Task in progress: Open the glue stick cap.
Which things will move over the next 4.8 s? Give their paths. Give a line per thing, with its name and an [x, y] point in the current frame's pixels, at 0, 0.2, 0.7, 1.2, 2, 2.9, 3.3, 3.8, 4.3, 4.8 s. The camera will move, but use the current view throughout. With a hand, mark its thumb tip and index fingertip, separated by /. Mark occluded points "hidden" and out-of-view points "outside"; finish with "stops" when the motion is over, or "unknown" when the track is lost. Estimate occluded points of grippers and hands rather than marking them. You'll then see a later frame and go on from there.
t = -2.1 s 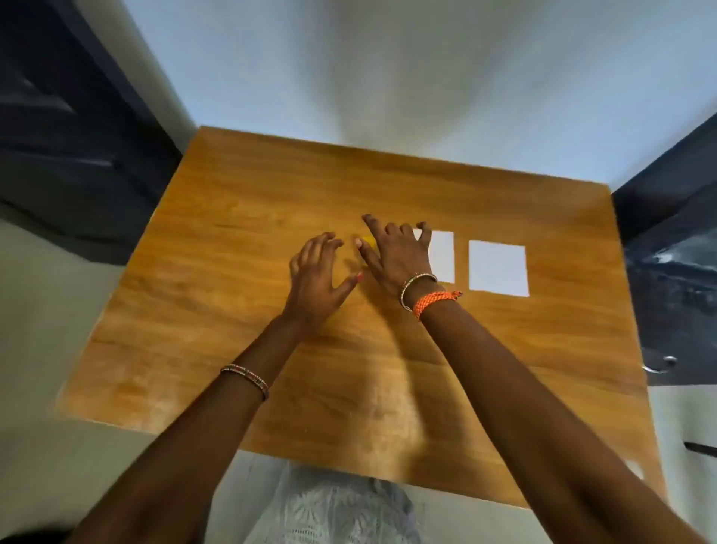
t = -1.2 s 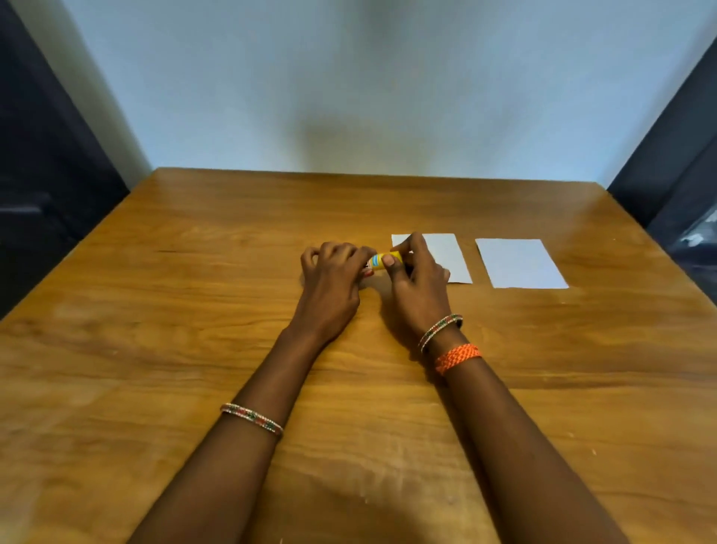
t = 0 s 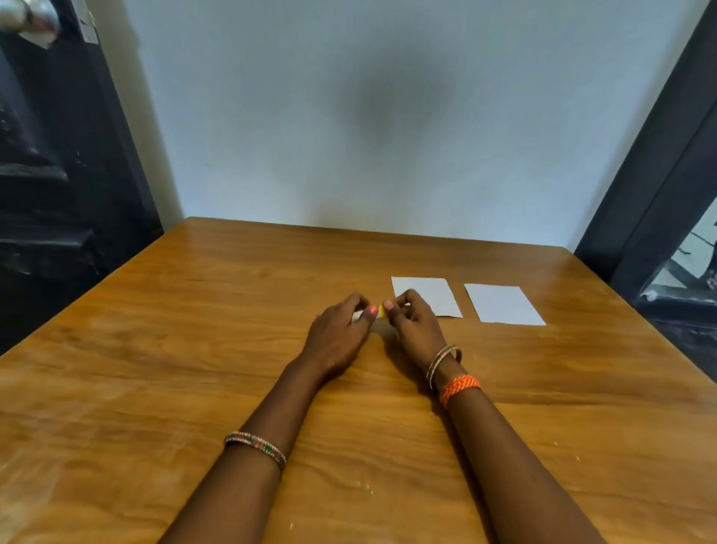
white glue stick: [362, 314] [377, 304] [372, 302] [377, 310] [365, 308] [350, 301] [312, 284] [297, 280] [299, 281] [312, 284]
yellow glue stick cap: [383, 311] [391, 303] [396, 300] [390, 304] [389, 307] [409, 290] [360, 287] [309, 313] stops
left hand: [376, 307]/[375, 318] [385, 304]/[389, 305] [386, 303]/[390, 299] [383, 299]/[387, 317] [374, 300]/[389, 303] [351, 283]/[363, 308] [309, 277]/[314, 260] [303, 275]/[295, 258] [305, 276]/[297, 260] [317, 279]/[307, 264]
right hand: [384, 301]/[387, 308] [394, 294]/[398, 303] [390, 299]/[393, 294] [387, 298]/[391, 297] [381, 308]/[388, 303] [408, 300]/[405, 277] [348, 293]/[352, 270] [295, 320]/[302, 300] [298, 322]/[301, 305] [311, 310]/[325, 277]

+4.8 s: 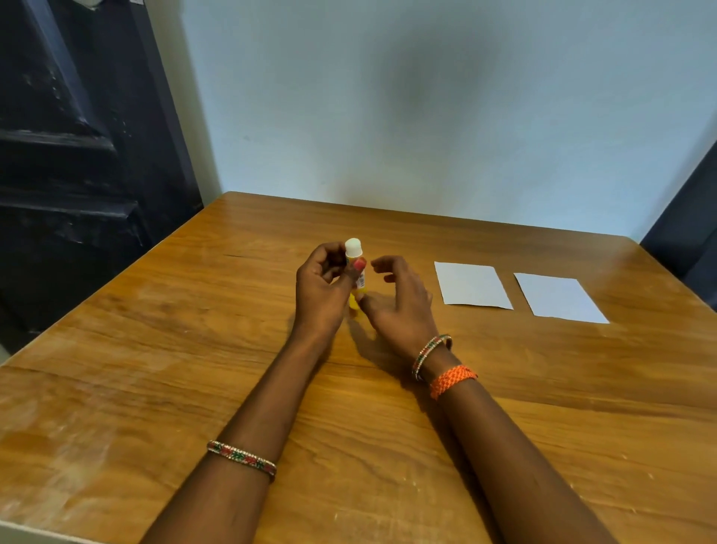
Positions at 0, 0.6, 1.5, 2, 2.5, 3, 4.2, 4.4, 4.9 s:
white glue stick: [356, 267] [381, 260] [386, 261] stops
left hand: [361, 261]/[352, 245] [373, 249]/[381, 245] [379, 256]/[392, 248] [386, 263]/[392, 250] [387, 264]/[392, 250] [394, 266]/[399, 255] stops
right hand: [353, 294]/[369, 260] [388, 292]/[406, 281] [411, 273]/[418, 280] [404, 281]/[401, 283] [393, 287]/[406, 273] [427, 269]/[399, 290] [422, 270]/[401, 292] [417, 272]/[398, 280] [419, 270]/[393, 288]

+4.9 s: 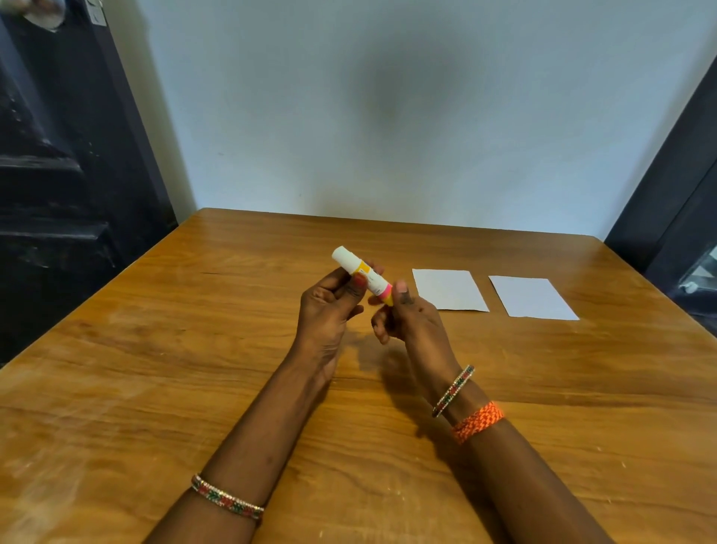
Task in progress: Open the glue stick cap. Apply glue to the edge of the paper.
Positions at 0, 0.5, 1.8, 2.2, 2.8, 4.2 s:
white glue stick: [365, 276] [367, 276] [467, 267] [532, 285] [499, 294] [417, 304]
white paper square: [449, 289] [449, 289] hidden [455, 289] [445, 346] [434, 377]
left hand: [369, 276]/[372, 261] [372, 276]/[380, 267] [458, 280]/[456, 267] [440, 281]/[440, 268] [445, 359]/[449, 333] [412, 385]/[419, 355]
right hand: [395, 280]/[370, 299] [404, 277]/[375, 310] [468, 257]/[467, 262] [533, 270]/[523, 282] [482, 275]/[482, 280] [404, 297]/[407, 298]

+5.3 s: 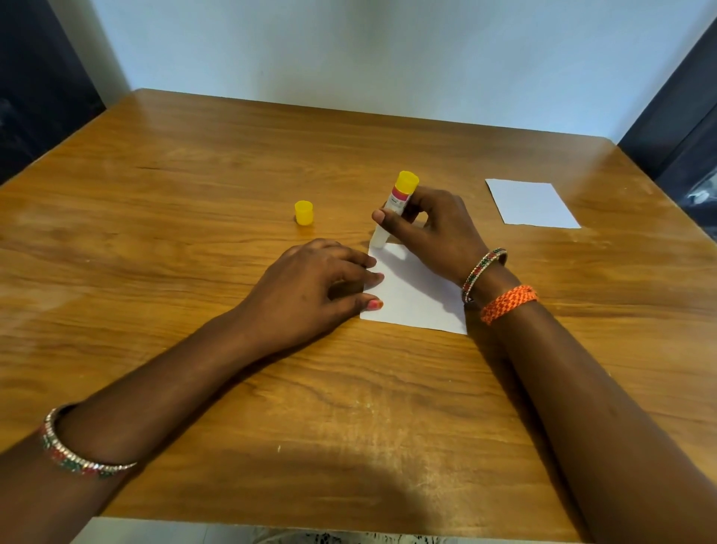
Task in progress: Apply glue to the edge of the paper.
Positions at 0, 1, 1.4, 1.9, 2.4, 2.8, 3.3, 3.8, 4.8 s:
white glue stick: [393, 210] [427, 215] [450, 221] [473, 224] [477, 223] [477, 230] [483, 247] [491, 280] [519, 233]
white paper square: [413, 287] [413, 287] [413, 287] [413, 287] [413, 287] [413, 287] [413, 287] [413, 287] [397, 273]
left hand: [384, 299]/[387, 272] [382, 298]/[387, 273] [384, 299]/[387, 275] [383, 298]/[388, 273] [385, 297]/[389, 273] [391, 302]/[389, 273] [384, 298]/[389, 272] [385, 297]/[388, 273] [395, 279]/[399, 256]
right hand: [374, 205]/[381, 208] [405, 211]/[411, 211] [429, 218]/[433, 217] [453, 218]/[457, 218] [461, 214]/[467, 216] [462, 222]/[468, 225] [467, 239]/[471, 241] [469, 277]/[473, 277] [502, 221]/[499, 221]

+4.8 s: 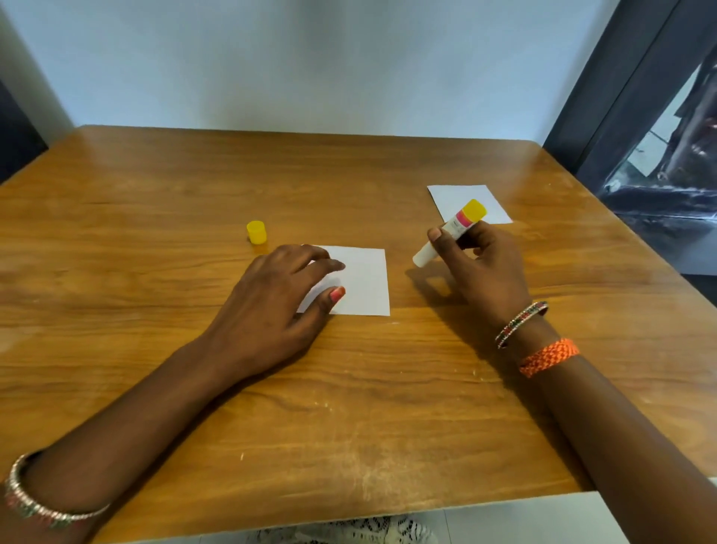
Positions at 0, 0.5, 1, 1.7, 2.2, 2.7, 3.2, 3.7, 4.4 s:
white glue stick: [449, 233] [397, 225] [386, 222] [392, 243] [392, 266] [438, 239] [411, 243] [400, 237] [396, 256]
white paper square: [345, 280] [345, 284] [346, 284] [346, 284] [346, 284] [345, 284] [342, 292] [345, 299] [346, 299]
left hand: [341, 286]/[346, 265] [327, 288]/[346, 275] [326, 291]/[346, 272] [329, 295]/[346, 276] [331, 292]/[347, 277] [334, 295]/[344, 279] [326, 294]/[347, 272] [334, 302]/[353, 279] [333, 302]/[352, 279]
right hand: [433, 224]/[433, 224] [382, 219]/[388, 224] [372, 215]/[379, 216] [376, 240]/[384, 239] [376, 268]/[381, 265] [421, 228]/[416, 237] [395, 236]/[399, 231] [382, 234]/[390, 230] [374, 256]/[380, 251]

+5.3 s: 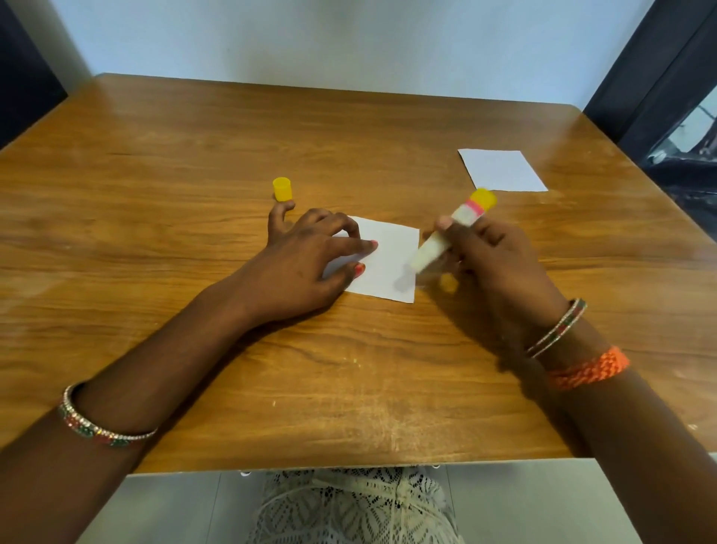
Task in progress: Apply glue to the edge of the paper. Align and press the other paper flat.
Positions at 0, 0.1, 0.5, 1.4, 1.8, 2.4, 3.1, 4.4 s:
white glue stick: [453, 230] [485, 195] [437, 167] [407, 160] stops
white paper square: [502, 169] [502, 169] [502, 169] [502, 169] [505, 166] [529, 141] [491, 217] [363, 244]
left hand: [365, 261]/[380, 241] [365, 261]/[380, 241] [360, 231]/[372, 216] [355, 222]/[371, 208] [458, 199]/[477, 179] [474, 189]/[496, 189] [418, 240]/[415, 258] [320, 239]/[333, 206]
right hand: [434, 219]/[423, 234] [474, 184]/[456, 193] [439, 162]/[436, 145] [488, 148]/[483, 129] [503, 175]/[539, 179] [525, 164]/[531, 171] [489, 216]/[470, 208] [396, 227]/[406, 212]

